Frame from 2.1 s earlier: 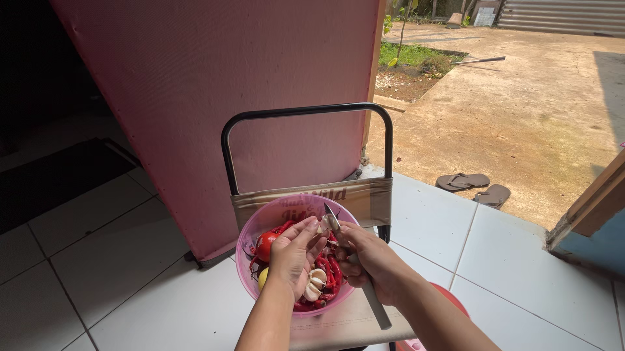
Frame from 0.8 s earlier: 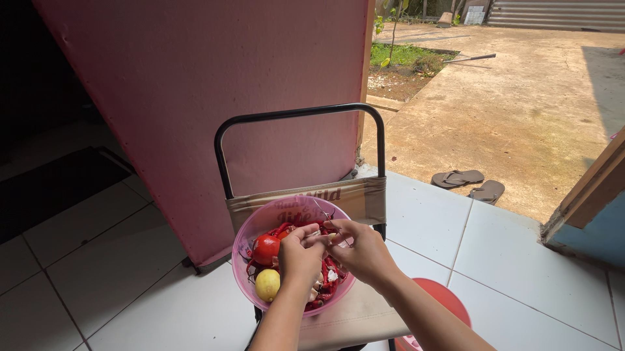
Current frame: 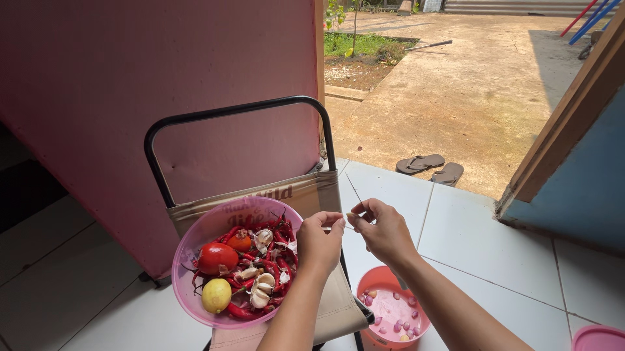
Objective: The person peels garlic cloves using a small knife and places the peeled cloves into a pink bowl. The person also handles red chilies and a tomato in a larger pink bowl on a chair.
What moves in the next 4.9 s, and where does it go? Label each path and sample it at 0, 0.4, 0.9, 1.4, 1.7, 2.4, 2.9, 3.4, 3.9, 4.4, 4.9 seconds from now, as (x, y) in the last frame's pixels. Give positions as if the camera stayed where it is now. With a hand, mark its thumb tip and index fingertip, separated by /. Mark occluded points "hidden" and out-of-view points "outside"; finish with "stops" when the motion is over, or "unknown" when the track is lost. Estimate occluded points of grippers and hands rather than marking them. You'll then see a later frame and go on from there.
small steel knife: (359, 200) (399, 210) (421, 230) (429, 250) (427, 255) (419, 248) (398, 221) (376, 211) (336, 210) (300, 216) (274, 227)
partial garlic bulb: (262, 290) (262, 290) (262, 290) (262, 290) (262, 290) (262, 290) (262, 290) (262, 290) (262, 290) (258, 301) (254, 313)
left hand: (341, 220)/(340, 219) (371, 222)/(369, 224) (388, 237)/(389, 235) (406, 261)/(398, 265) (398, 263)/(395, 268) (390, 261)/(387, 260) (371, 237)/(371, 239) (339, 233)/(344, 226) (312, 227)/(317, 225) (269, 251)/(274, 247) (269, 290)/(269, 278)
right hand: (349, 216)/(354, 216) (383, 217)/(390, 219) (405, 236)/(412, 238) (416, 259)/(423, 262) (417, 265)/(423, 266) (416, 258)/(415, 258) (395, 230)/(393, 230) (375, 219)/(370, 220) (337, 220)/(333, 220) (303, 224)/(301, 228) (280, 238)/(278, 240)

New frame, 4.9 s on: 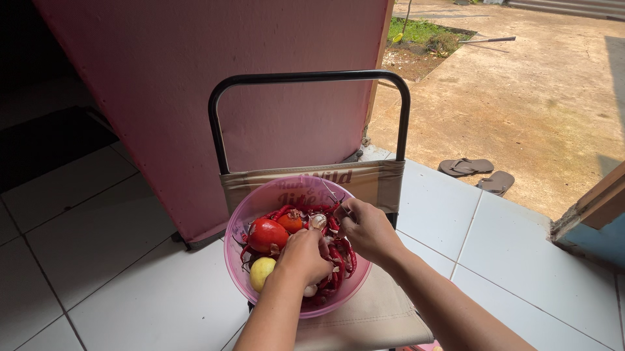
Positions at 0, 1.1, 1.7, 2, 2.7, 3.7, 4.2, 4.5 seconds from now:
small steel knife: (339, 203) (333, 212) (351, 233) (345, 222) (328, 214) (324, 217) stops
partial garlic bulb: (311, 287) (327, 229) (324, 225) (330, 228) (323, 252) stops
garlic clove: hidden hidden (310, 224) (314, 227) (321, 234) (316, 222) stops
left hand: (324, 267)/(324, 254) (317, 220)/(316, 210) (305, 222)/(316, 212) (316, 226)/(322, 217) (322, 225)/(323, 229) (307, 219)/(312, 211) (311, 223)/(319, 215) (317, 222)/(328, 223)
right hand: (344, 216)/(340, 217) (318, 236)/(321, 217) (325, 229)/(321, 218) (329, 237)/(324, 217) (323, 243)/(324, 232) (333, 217)/(323, 211) (329, 222)/(320, 216) (330, 220)/(321, 218)

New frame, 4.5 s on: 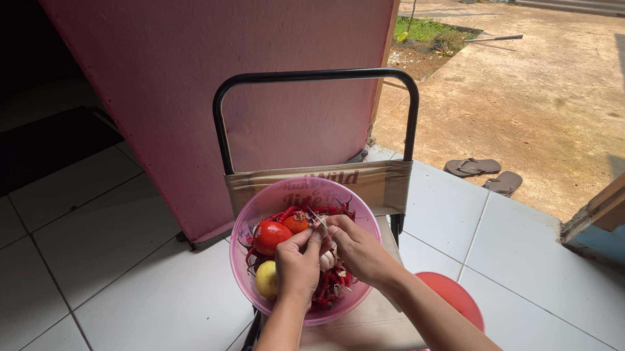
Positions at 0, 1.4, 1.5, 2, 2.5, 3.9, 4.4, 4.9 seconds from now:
small steel knife: (323, 224) (326, 226) (324, 225) (323, 222) (327, 225) (332, 180) (336, 185) (347, 205)
garlic clove: (321, 230) hidden hidden hidden hidden (321, 189) hidden hidden
left hand: (320, 228)/(331, 228) (329, 237)/(330, 232) (328, 237)/(330, 235) (327, 236)/(328, 233) (328, 238)/(327, 232) (328, 178)/(320, 185) (332, 190)/(329, 194) (343, 218)/(343, 222)
right hand: (333, 226)/(324, 224) (331, 225)/(339, 235) (331, 223)/(337, 234) (331, 221)/(332, 234) (335, 222)/(335, 238) (327, 171)/(319, 186) (336, 177)/(336, 196) (353, 196)/(350, 224)

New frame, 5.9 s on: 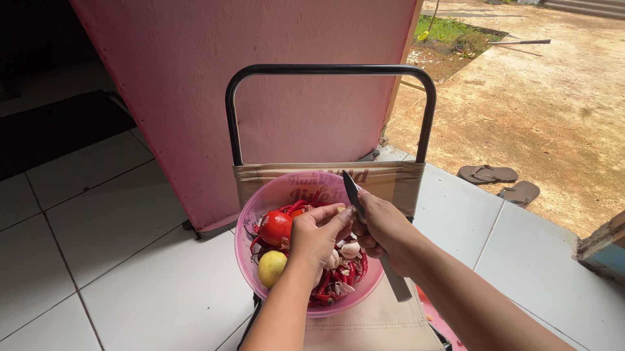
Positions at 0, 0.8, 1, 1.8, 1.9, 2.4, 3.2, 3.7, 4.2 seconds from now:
small steel knife: (369, 229) (368, 226) (377, 225) (367, 243) (361, 240) (341, 230) (343, 228) (358, 249) (358, 252)
garlic clove: (346, 213) (332, 214) (327, 214) (323, 221) (324, 223) (321, 212) (328, 215) (332, 215) (333, 217)
left hand: (349, 210)/(350, 207) (326, 207)/(334, 204) (319, 206)/(330, 203) (312, 222)/(324, 208) (315, 222)/(327, 210) (319, 213)/(322, 203) (327, 213)/(328, 208) stops
right hand: (363, 194)/(360, 218) (363, 197)/(358, 220) (371, 196)/(367, 220) (356, 219)/(354, 213) (349, 219)/(341, 213) (342, 224)/(325, 214) (347, 226)/(334, 219) (349, 226)/(331, 221) (351, 229)/(332, 222)

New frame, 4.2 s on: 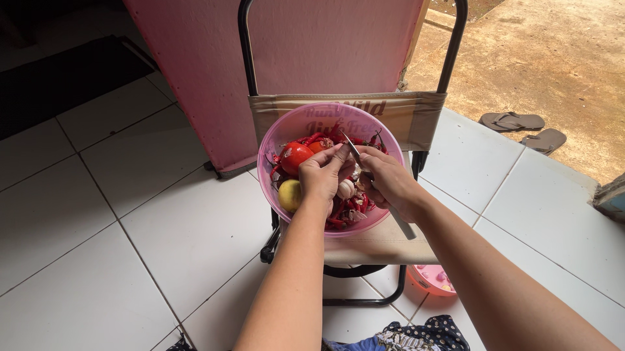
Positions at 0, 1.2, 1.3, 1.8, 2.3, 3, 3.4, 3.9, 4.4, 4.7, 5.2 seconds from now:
small steel knife: (371, 179) (370, 180) (371, 179) (370, 174) (359, 166) (349, 162) (355, 164) (352, 162) (349, 159) (357, 166) (363, 172)
left hand: (346, 148)/(345, 145) (337, 155)/(343, 147) (338, 155)/(344, 147) (339, 157)/(346, 146) (341, 156)/(340, 148) (339, 157)/(339, 153) (339, 158)/(341, 153) (339, 159)/(339, 153) stops
right hand: (365, 157)/(347, 153) (362, 154)/(347, 151) (362, 155)/(347, 151) (363, 153)/(348, 148) (360, 157)/(348, 152) (352, 162)/(350, 149) (356, 159)/(351, 152) (357, 159)/(351, 148) (356, 166)/(355, 162) (365, 168)/(357, 167) (363, 165)/(351, 160)

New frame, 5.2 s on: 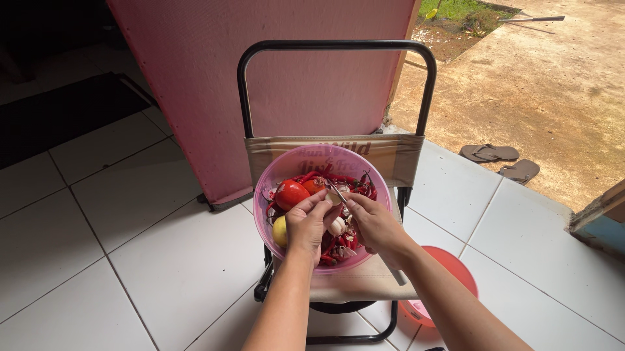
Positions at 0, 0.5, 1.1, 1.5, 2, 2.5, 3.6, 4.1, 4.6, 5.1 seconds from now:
small steel knife: (352, 210) (360, 221) (362, 227) (363, 226) (364, 229) (367, 229) (368, 234) (368, 237) (373, 233) (369, 228)
right hand: (351, 203)/(340, 197) (354, 200)/(341, 201) (353, 207)/(333, 198) (353, 204)/(339, 200) (354, 206)/(339, 208) (356, 204)/(342, 204) (358, 208)/(344, 197) (357, 209)/(343, 199) (365, 204)/(353, 194) (365, 202)/(354, 217)

